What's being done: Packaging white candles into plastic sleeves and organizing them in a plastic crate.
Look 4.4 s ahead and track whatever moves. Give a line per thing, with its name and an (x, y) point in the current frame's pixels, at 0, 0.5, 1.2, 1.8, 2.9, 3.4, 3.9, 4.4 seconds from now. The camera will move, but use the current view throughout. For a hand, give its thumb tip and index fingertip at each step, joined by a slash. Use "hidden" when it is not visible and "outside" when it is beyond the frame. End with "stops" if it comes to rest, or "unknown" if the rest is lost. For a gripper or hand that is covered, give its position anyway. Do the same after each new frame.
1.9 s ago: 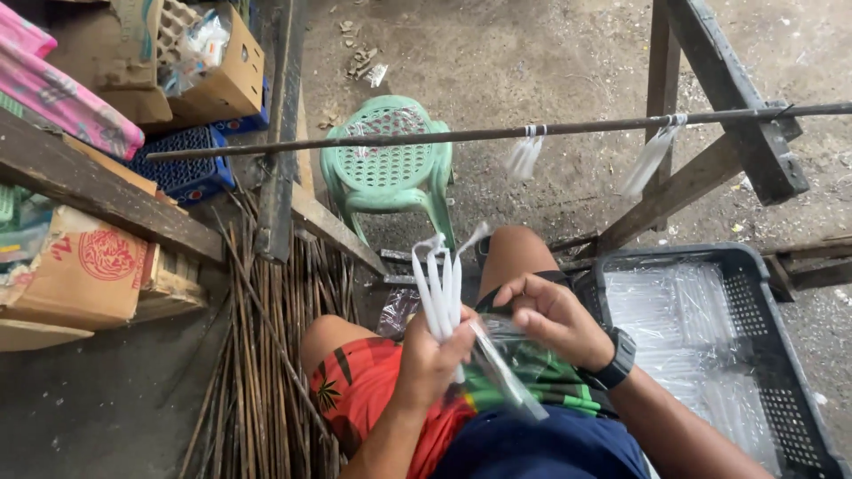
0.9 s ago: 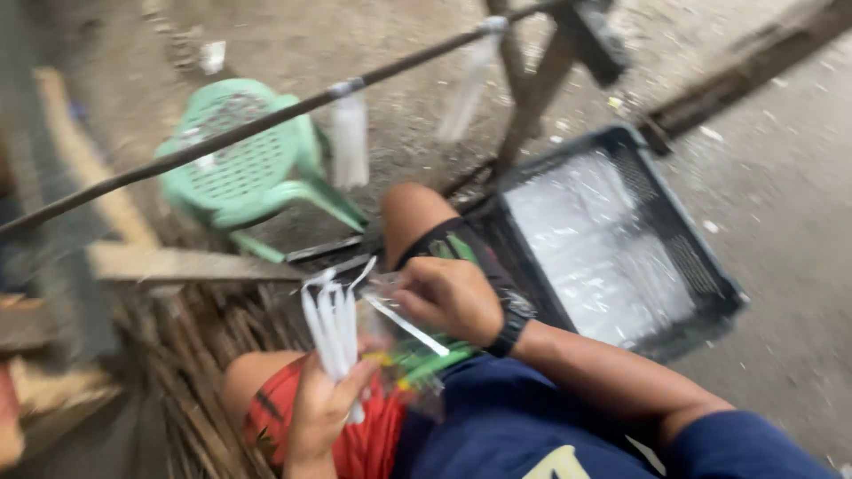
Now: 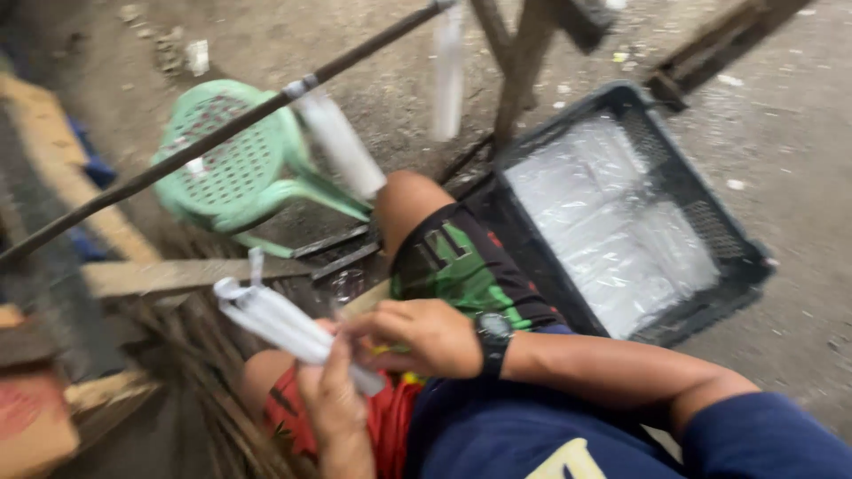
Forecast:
bundle of white candles: (296, 333) (329, 337) (309, 335) (315, 349) (370, 342) (367, 313) (368, 322) (350, 321)
clear plastic sleeve: (366, 343) (366, 320) (368, 326) (360, 298) (360, 301) (363, 291) (368, 284) (346, 312)
left hand: (343, 335)/(336, 329) (372, 337)/(368, 338) (363, 334)/(355, 333) (355, 355)/(363, 364) (395, 341)/(399, 335) (332, 301)/(358, 299) (334, 316)/(357, 313) (343, 347)/(352, 316)
right hand: (367, 362)/(347, 328) (391, 310)/(375, 297) (389, 316)/(388, 315) (391, 259)/(388, 262) (363, 334)/(352, 330) (359, 292)/(366, 291) (354, 316)/(364, 313) (385, 277)/(365, 279)

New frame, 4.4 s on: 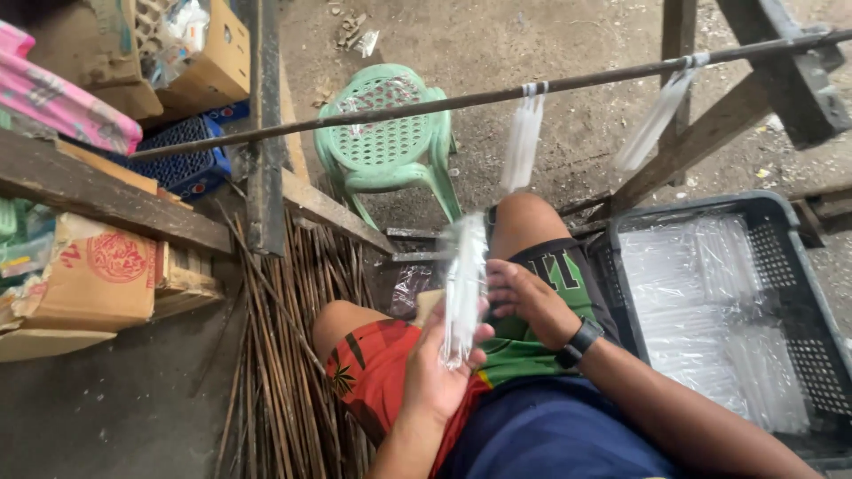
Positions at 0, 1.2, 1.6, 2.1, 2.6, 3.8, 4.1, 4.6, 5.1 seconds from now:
bundle of white candles: (462, 295) (531, 271) (550, 272) (602, 259) (632, 271) (698, 329) (732, 294) (695, 251) (653, 254)
clear plastic sleeve: (462, 286) (531, 271) (550, 272) (600, 262) (629, 271) (688, 329) (733, 290) (695, 251) (653, 254)
left hand: (450, 315)/(462, 293) (520, 344)/(514, 333) (516, 334)/(516, 344) (556, 333)/(514, 282) (545, 276)/(544, 267) (667, 333)/(687, 307) (695, 276)/(676, 242) (477, 280)/(474, 277) (459, 287)/(457, 289)
right hand: (509, 270)/(482, 267) (534, 272)/(527, 252) (558, 267)/(535, 246) (625, 257)/(588, 228) (687, 280)/(661, 263) (695, 339)/(680, 292) (734, 282)/(718, 268) (725, 251)/(711, 239) (652, 264)/(670, 243)

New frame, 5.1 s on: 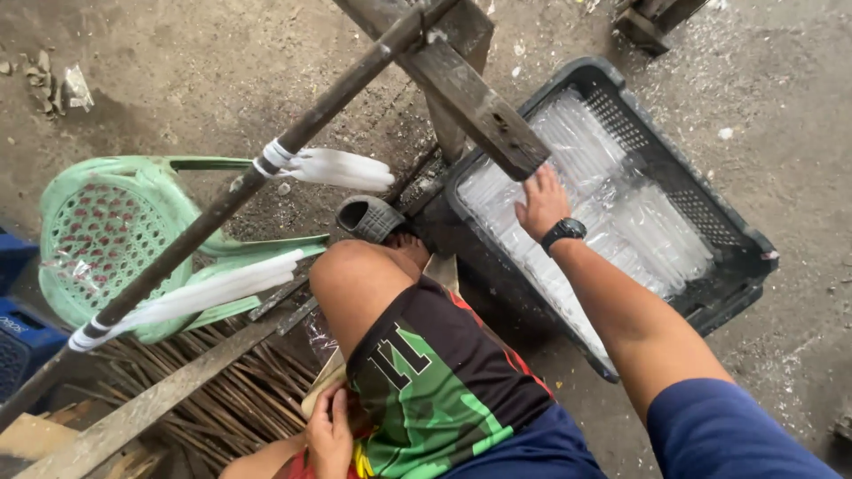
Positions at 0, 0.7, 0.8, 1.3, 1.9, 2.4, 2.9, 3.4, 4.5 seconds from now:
bundle of white candles: (513, 197) (496, 189) (500, 190) hidden hidden hidden hidden hidden hidden
clear plastic sleeve: (513, 197) (496, 189) (500, 190) hidden hidden hidden hidden hidden hidden
single wooden rod with two candle bunches: (80, 346) (80, 346) (80, 346) (80, 346) (80, 346) (196, 322) (263, 308) (307, 299) (187, 16)
left hand: (336, 393)/(341, 384) (343, 386)/(349, 377) (342, 385)/(345, 379) (357, 414)/(344, 392) unknown
right hand: (518, 204)/(522, 174) (486, 200)/(500, 157) (484, 188)/(501, 151) (437, 282)/(432, 258) unknown

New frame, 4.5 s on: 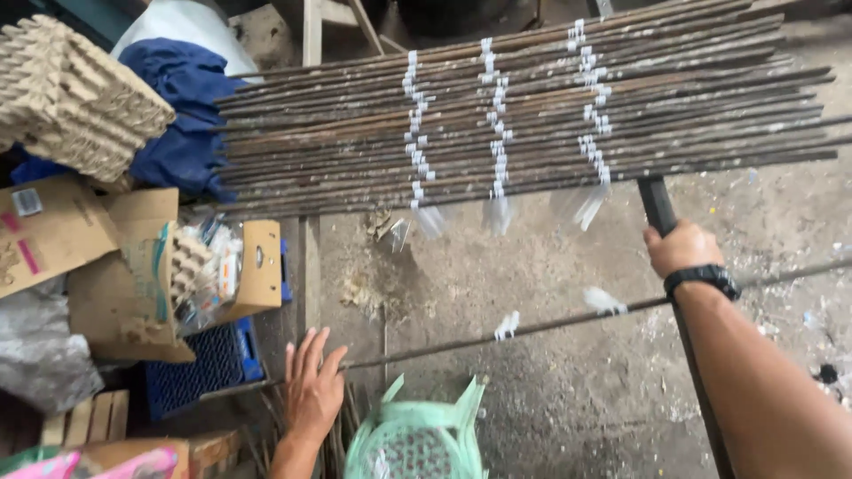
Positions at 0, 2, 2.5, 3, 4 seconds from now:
batch of wooden rods strung with candles: (499, 120) (508, 133) (514, 140) (512, 122) (529, 136)
left hand: (339, 375)/(345, 352) (446, 73)/(419, 52) (449, 73)/(419, 46) stops

